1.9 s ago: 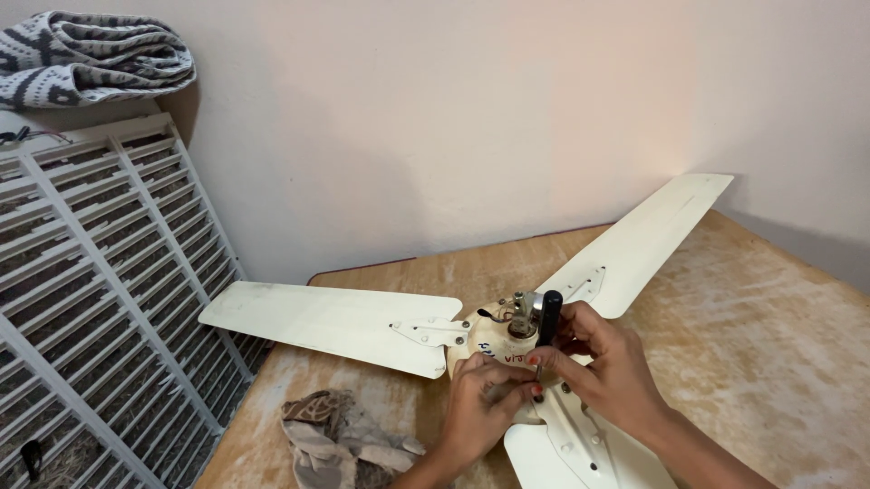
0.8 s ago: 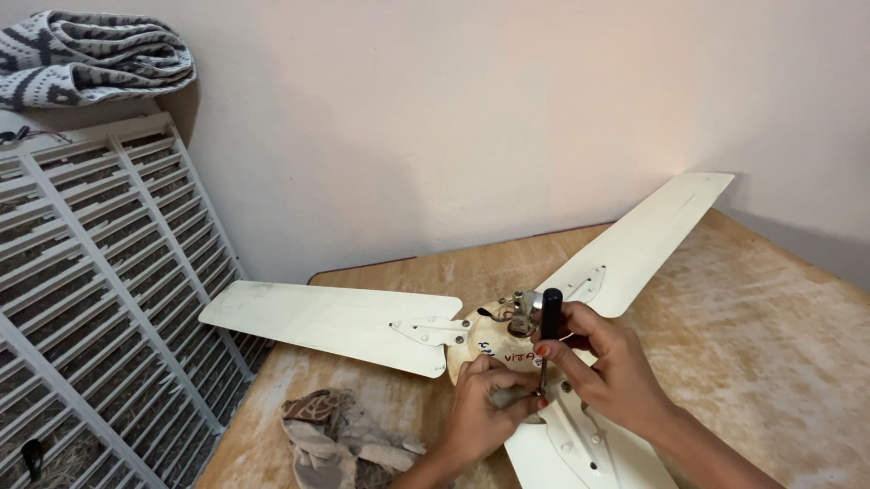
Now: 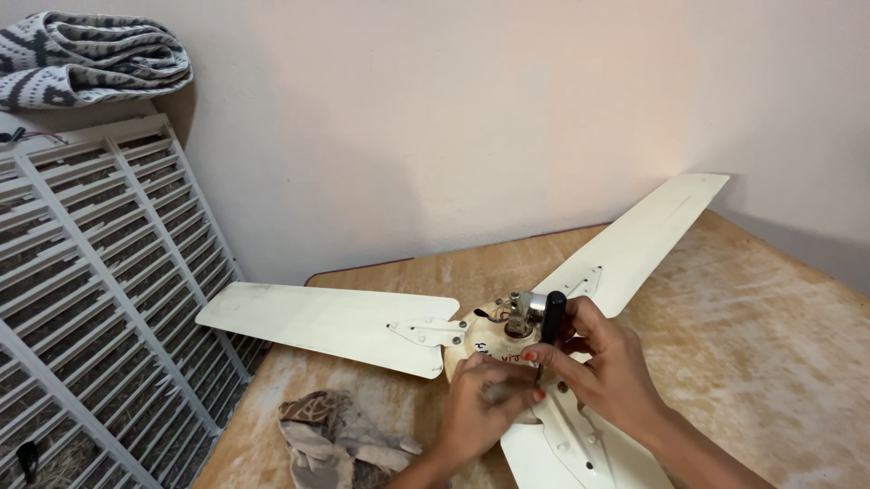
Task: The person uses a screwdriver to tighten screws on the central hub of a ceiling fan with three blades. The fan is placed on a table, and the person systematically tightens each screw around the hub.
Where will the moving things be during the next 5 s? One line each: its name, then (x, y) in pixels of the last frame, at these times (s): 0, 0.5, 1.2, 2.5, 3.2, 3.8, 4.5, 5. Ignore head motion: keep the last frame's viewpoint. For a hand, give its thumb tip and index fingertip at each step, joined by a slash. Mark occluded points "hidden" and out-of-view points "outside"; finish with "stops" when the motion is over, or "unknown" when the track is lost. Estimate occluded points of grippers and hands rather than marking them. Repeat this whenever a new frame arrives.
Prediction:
right hand: (535, 346)/(550, 327) (538, 347)/(549, 326) (545, 345)/(542, 322) stops

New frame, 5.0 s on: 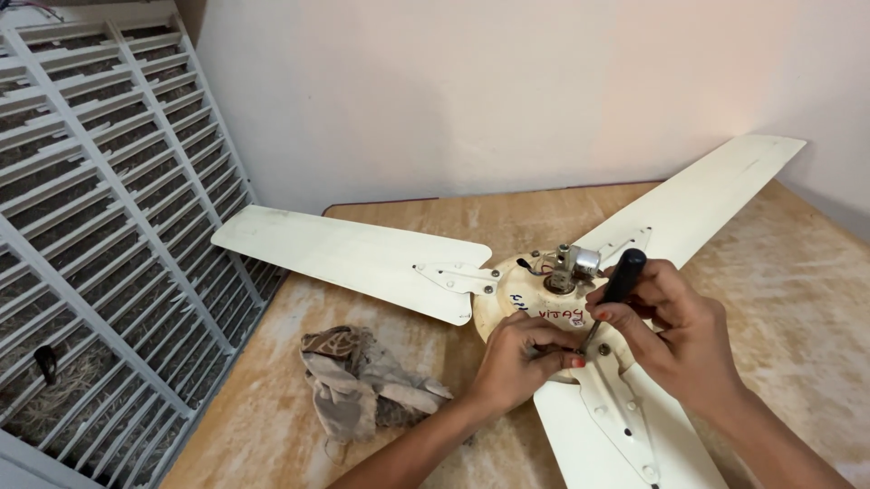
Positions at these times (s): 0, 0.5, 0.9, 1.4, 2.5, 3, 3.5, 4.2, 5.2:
black-handled screwdriver: (612, 295) (609, 299) (698, 279) (623, 344) (620, 336) (623, 348) (643, 322) (635, 317) (615, 330)
small metal screw: (578, 355) (574, 350) (574, 352) (576, 353) (567, 339) (560, 342) (591, 318) hidden hidden
left hand: (571, 363)/(575, 346) (560, 355)/(571, 345) (571, 360)/(572, 348) (565, 358)/(563, 351) (556, 344)/(566, 331) (549, 340)/(559, 346) (564, 421)/(568, 381) (545, 430)/(562, 354) (539, 363)/(563, 348)
right hand: (609, 306)/(615, 281) (602, 307)/(613, 285) (658, 270)/(650, 252) (582, 364)/(585, 345) (573, 341)/(570, 340) (571, 351)/(550, 324) (598, 322)/(588, 311) (624, 321)/(618, 291) (595, 335)/(596, 301)

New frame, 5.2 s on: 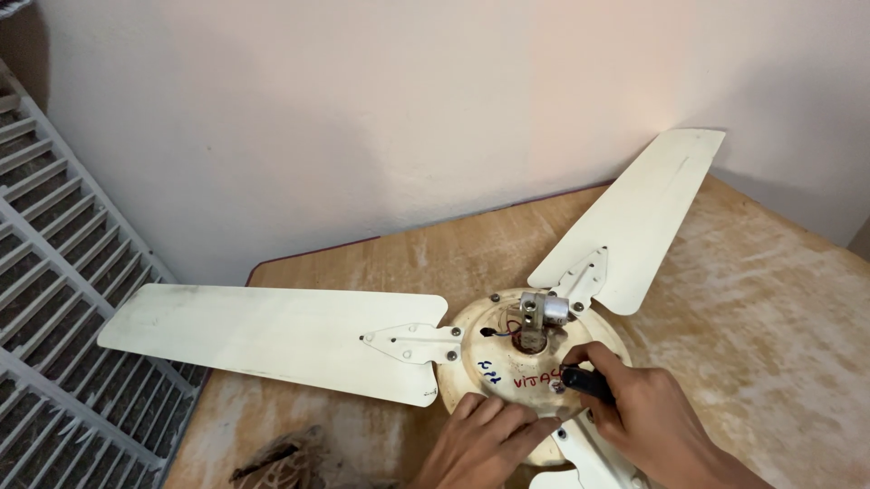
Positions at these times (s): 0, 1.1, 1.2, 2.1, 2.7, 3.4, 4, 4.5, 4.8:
black-handled screwdriver: (601, 390) (603, 393) (603, 390) (610, 373) (620, 378) (614, 411) (604, 413) (593, 413) (578, 410)
left hand: (526, 446)/(549, 420) (542, 479)/(544, 425) (541, 482)/(544, 425) outside/(509, 462) outside/(531, 457) (523, 482)/(542, 459) (520, 472)/(534, 443) (524, 478)/(534, 437) outside/(527, 443)
right hand: (580, 398)/(573, 357) (576, 400)/(577, 370) (573, 391)/(577, 367) (571, 369)/(577, 372) (577, 369)/(586, 374) (558, 417)/(572, 420) (550, 423)/(577, 424) (551, 437)/(581, 430) (556, 441)/(572, 423)

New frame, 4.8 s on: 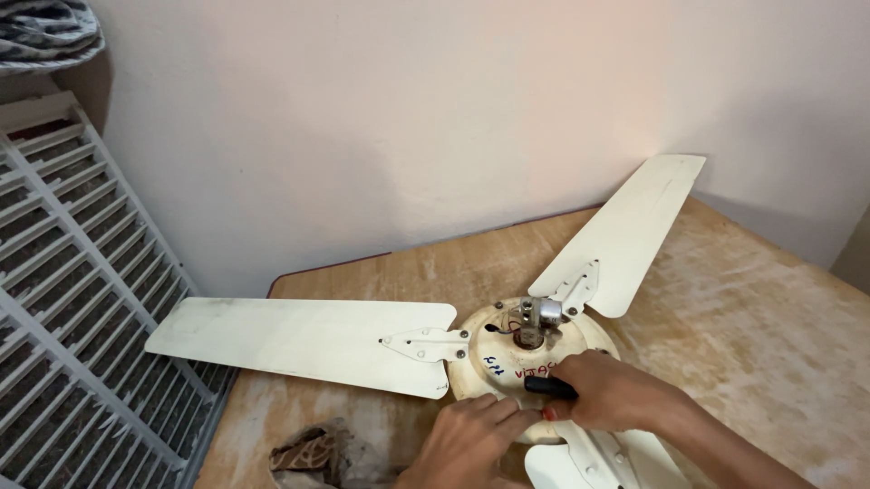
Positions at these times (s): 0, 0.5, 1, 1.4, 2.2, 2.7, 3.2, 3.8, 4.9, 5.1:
black-handled screwdriver: (568, 391) (569, 387) (593, 346) (579, 349) (577, 353) (569, 354) (564, 358) (558, 345) (563, 351) (563, 351)
left hand: (532, 488)/(524, 420) (517, 457)/(525, 416) (533, 484)/(536, 405) outside/(538, 410) outside/(532, 401) outside/(529, 404) (548, 467)/(527, 409) (542, 391)/(555, 384) (546, 390)/(559, 380) (546, 391)/(558, 387)
right hand: (550, 417)/(563, 404) (546, 419)/(565, 407) (557, 351)/(577, 372) (579, 350)/(557, 330) (573, 360)/(564, 348) (560, 367)/(561, 347) (555, 372)/(549, 340) (542, 357)/(573, 346) (560, 357)/(552, 337) (557, 362)/(548, 333)

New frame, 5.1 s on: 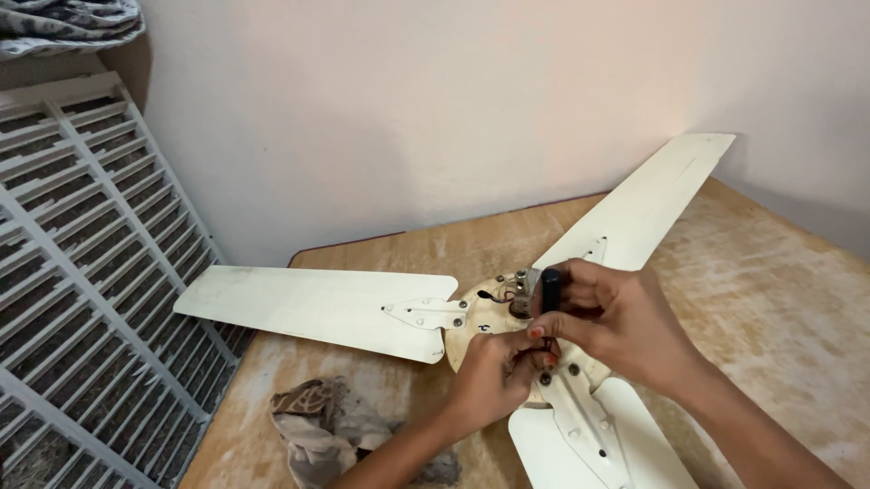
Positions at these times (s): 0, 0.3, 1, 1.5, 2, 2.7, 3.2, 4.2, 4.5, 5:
left hand: (538, 357)/(550, 354) (535, 356)/(554, 354) (549, 356)/(548, 342) (532, 358)/(547, 351) (531, 361)/(550, 357) (538, 363)/(552, 355) (536, 361)/(552, 356) (536, 345)/(547, 339) (533, 346)/(543, 337) (529, 351)/(533, 339)
right hand: (542, 323)/(536, 295) (547, 326)/(521, 306) (541, 326)/(530, 307) (532, 337)/(533, 300) (552, 334)/(531, 322) (548, 332)/(535, 329) (542, 323)/(530, 295) (542, 317)/(512, 275) (534, 314)/(519, 295) (532, 305)/(528, 276)

